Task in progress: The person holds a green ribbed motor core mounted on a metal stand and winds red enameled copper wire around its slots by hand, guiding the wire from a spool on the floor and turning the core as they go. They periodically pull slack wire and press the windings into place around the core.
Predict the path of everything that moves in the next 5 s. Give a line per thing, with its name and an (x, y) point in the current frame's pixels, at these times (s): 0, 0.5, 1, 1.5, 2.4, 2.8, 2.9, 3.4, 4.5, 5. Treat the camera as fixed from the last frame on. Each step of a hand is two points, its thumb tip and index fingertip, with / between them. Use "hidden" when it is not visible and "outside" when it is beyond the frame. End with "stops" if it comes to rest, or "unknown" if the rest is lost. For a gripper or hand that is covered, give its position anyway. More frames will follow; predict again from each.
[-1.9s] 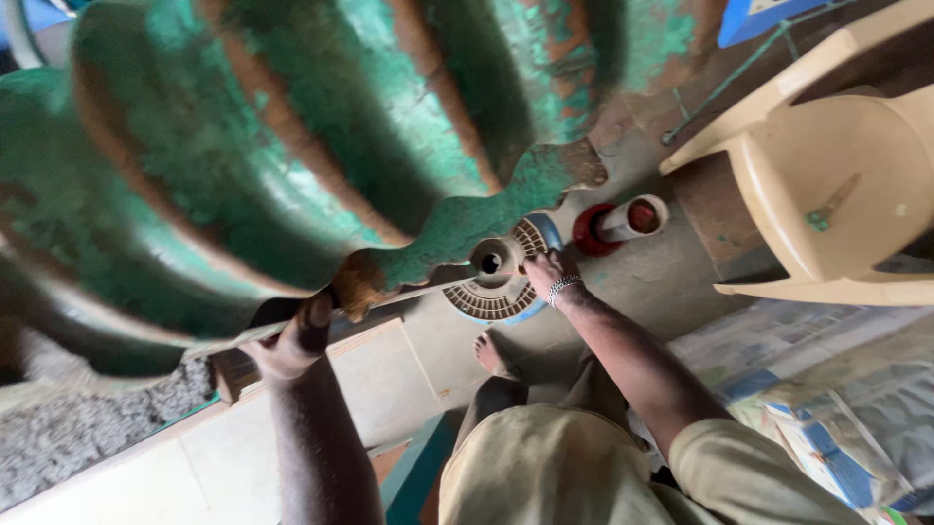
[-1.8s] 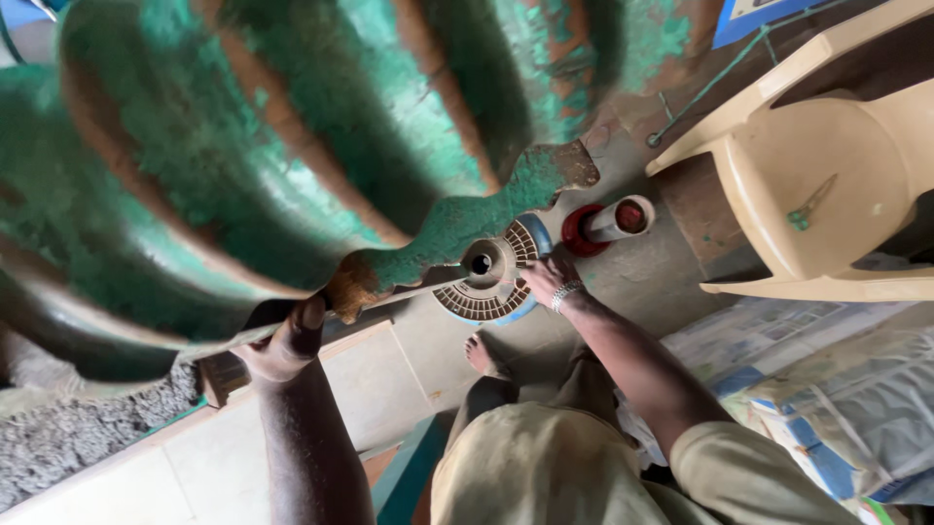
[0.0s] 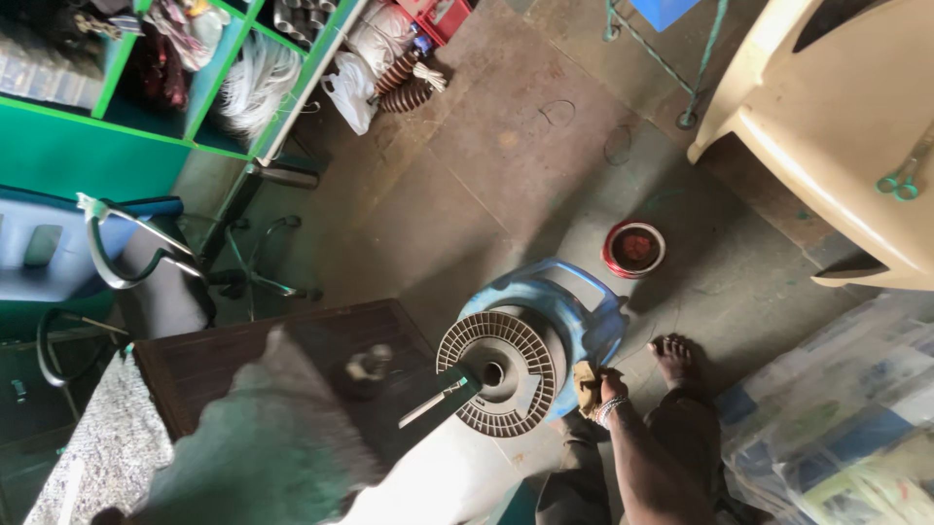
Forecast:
green ribbed winding form on metal stand: (255, 445) (270, 494) outside outside hidden outside outside outside outside outside
tan cloth rag: (585, 386) (641, 381) (735, 270) hidden outside outside outside outside outside outside
left hand: (247, 495)/(242, 495) (280, 513)/(273, 499) outside outside outside outside outside outside outside outside
right hand: (601, 352)/(588, 353) (631, 333)/(627, 351) (698, 229)/(721, 230) unknown

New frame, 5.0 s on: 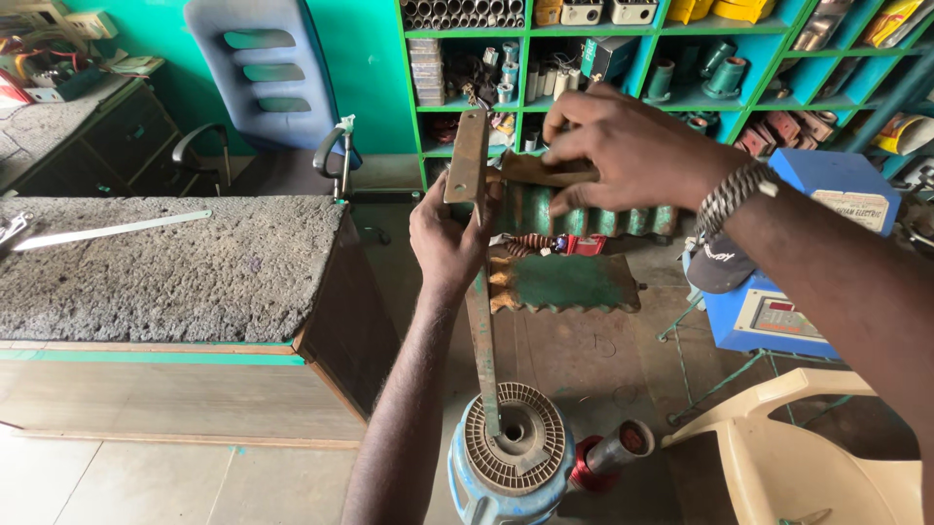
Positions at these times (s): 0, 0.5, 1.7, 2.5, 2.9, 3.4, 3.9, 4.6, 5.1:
green ribbed winding form on metal stand: (540, 213) (557, 208) (558, 211) (558, 207) (552, 213) (561, 209) (555, 208) (535, 205) (528, 204)
tan cloth rag: (537, 169) (510, 127) (536, 174) hidden hidden hidden hidden hidden hidden
red enameled copper wire: hidden hidden hidden hidden (498, 240) (511, 247) (501, 258) (482, 254) (473, 263)
left hand: (497, 185)/(482, 172) (498, 193)/(487, 181) (502, 194)/(492, 182) (488, 218)/(458, 202) (487, 297)/(495, 300) (488, 363)/(492, 375) (485, 371)/(488, 381) (467, 370)/(467, 380) (441, 388)/(421, 341)
right hand: (556, 205)/(555, 161) (528, 122)/(507, 112) (565, 215)/(555, 196) (532, 228)/(531, 182) (528, 237)/(524, 186) (535, 219)/(538, 183) (534, 248)/(536, 235) (543, 241)/(514, 221) (515, 229)/(538, 241)

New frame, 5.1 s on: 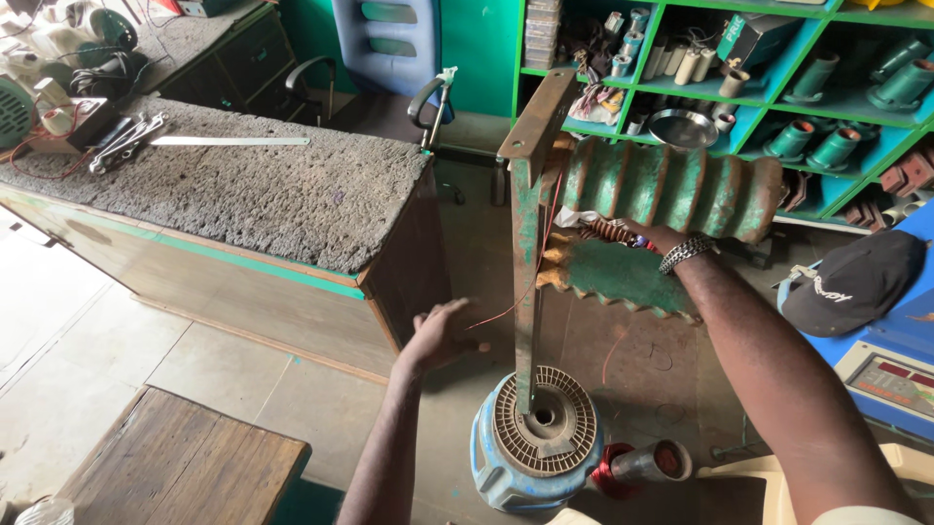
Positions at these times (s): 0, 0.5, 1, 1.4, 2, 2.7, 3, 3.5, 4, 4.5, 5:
green ribbed winding form on metal stand: (620, 190) (635, 191) (668, 203) (667, 207) (669, 202) (679, 214) (690, 214) (692, 194) (694, 219) (679, 166) (696, 199)
tan cloth rag: hidden hidden hidden hidden hidden hidden hidden (596, 405) (688, 97) (569, 354) hidden
red enameled copper wire: (546, 241) (555, 238) (597, 210) (592, 232) (589, 221) (576, 239) (582, 239) (611, 217) (637, 214) (614, 200) (643, 191)
left hand: (486, 356)/(476, 306) (529, 229)/(526, 210) (593, 231)/(591, 213) (602, 244)/(596, 227) (595, 224)/(532, 153) (606, 245)/(620, 145) (611, 236)/(620, 132) (616, 220)/(630, 140) (617, 246)/(628, 148) (612, 200)/(607, 108) (611, 240)/(619, 137)
right hand: (600, 213)/(620, 232) (617, 213)/(613, 228) (631, 210)/(624, 212) (626, 206)/(618, 209) (625, 222)/(615, 238) (645, 190)/(645, 187) (625, 229)/(626, 227) (613, 416)/(623, 401) (691, 95)/(700, 83) (562, 336)/(569, 324) (726, 24)/(732, 10)

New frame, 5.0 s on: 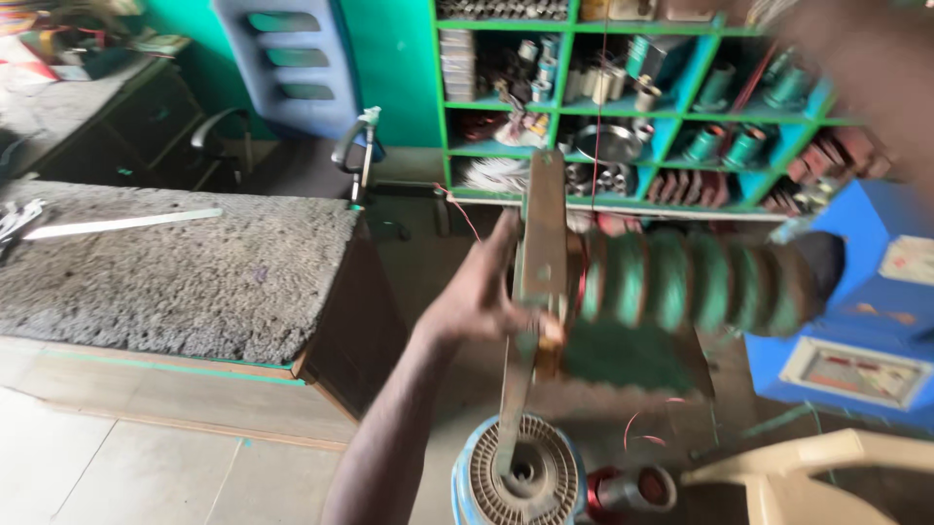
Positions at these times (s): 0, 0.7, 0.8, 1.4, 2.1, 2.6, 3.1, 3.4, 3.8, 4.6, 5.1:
green ribbed winding form on metal stand: (642, 284) (626, 230) (640, 265) (619, 219) (609, 212) (637, 283) (613, 210) (646, 288) (613, 206) (602, 192) (635, 274)
tan cloth rag: hidden hidden hidden hidden (543, 463) (591, 85) (731, 409) (598, 90) (563, 488) (558, 463) (658, 433)
red enameled copper wire: (584, 270) (574, 242) (583, 261) (573, 221) (558, 234) (583, 275) (561, 233) (591, 284) (562, 226) (556, 210) (586, 270)
left hand: (559, 339)/(549, 217) (559, 278)/(537, 170) (560, 319)/(550, 200) (566, 264)/(539, 157) (555, 256)/(539, 159) (562, 328)/(543, 205) (561, 253)/(536, 150) (567, 336)/(553, 212) (561, 249)/(541, 154) (553, 231)/(537, 144) (554, 320)/(543, 193)
right hand: (639, 83)/(642, 70) (700, 225)/(686, 192) (639, 104)/(623, 77) (762, 327)/(755, 308) (554, 469)/(558, 459) (598, 113)/(601, 101) (674, 481)/(688, 465) (629, 120)/(600, 102) (587, 467)/(576, 447) (590, 448)/(564, 424) (572, 218)/(548, 198)

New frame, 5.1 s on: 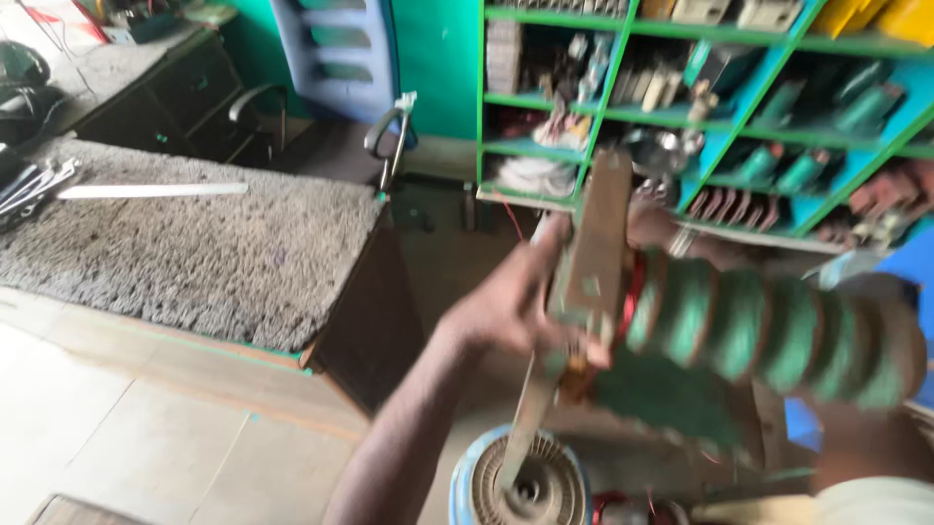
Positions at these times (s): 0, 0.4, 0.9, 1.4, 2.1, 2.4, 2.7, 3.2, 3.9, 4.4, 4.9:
green ribbed winding form on metal stand: (698, 318) (675, 227) (687, 279) (725, 367) (735, 342) (708, 299) (706, 259) (679, 269) (679, 288) (709, 339) (663, 228)
tan cloth rag: (705, 509) (874, 501) (797, 231) (737, 20) (782, 10) (778, 232) outside (546, 445) (616, 251) (689, 49) (666, 255)
red enameled copper wire: (630, 299) (616, 249) (616, 273) (646, 342) (653, 318) (624, 280) (652, 275) (601, 265) (602, 278) (630, 323) (602, 241)
left hand: (593, 358)/(594, 209) (609, 270)/(597, 157) (601, 324)/(578, 180) (608, 401)/(611, 251) (620, 390)/(626, 234) (614, 347)/(607, 201) (638, 303)/(612, 166) (591, 316)/(585, 185) (586, 335)/(583, 198) (597, 378)/(591, 227) (596, 274)/(576, 153)
right hand: (617, 235)/(591, 210) (756, 523)/(738, 498) (571, 386)/(568, 385) (708, 126)/(710, 110) (788, 114)/(806, 94) (567, 378)/(575, 373) (820, 518)/(854, 514) (560, 444)/(576, 439) (566, 395)/(580, 386) (676, 116)/(698, 104) (727, 501)/(748, 482)

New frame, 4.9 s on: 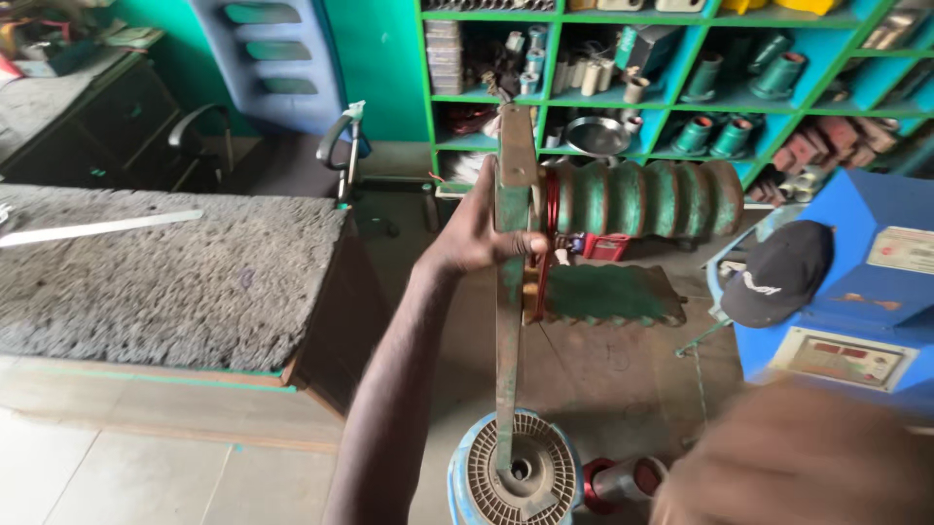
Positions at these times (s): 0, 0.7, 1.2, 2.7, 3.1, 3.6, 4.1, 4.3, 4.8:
green ribbed winding form on metal stand: (601, 204) (609, 194) (624, 254) (652, 308) (642, 240) (655, 288) (646, 235) (653, 298) (644, 220)
tan cloth rag: (606, 227) (611, 519) hidden hidden outside (600, 330) (591, 181) (588, 134) (716, 484)
red enameled copper wire: (550, 222) (556, 215) (565, 257) (587, 296) (586, 256) (587, 283) (593, 249) (588, 289) (593, 237)
left hand: (550, 252)/(519, 146) (555, 238)/(519, 143) (549, 306)/(523, 180) (568, 367)/(544, 220) (580, 287)/(552, 166) (571, 340)/(547, 204) (585, 283)/(545, 164) (566, 347)/(547, 216) (586, 269)/(557, 156)
right hand: (677, 425)/(691, 407) (636, 472)/(645, 457) (541, 300)/(544, 291) (570, 239)/(562, 228) outside/(639, 508) (573, 272)/(560, 268) (727, 204)/(730, 179) (595, 161)/(593, 151) (730, 447)/(727, 432)

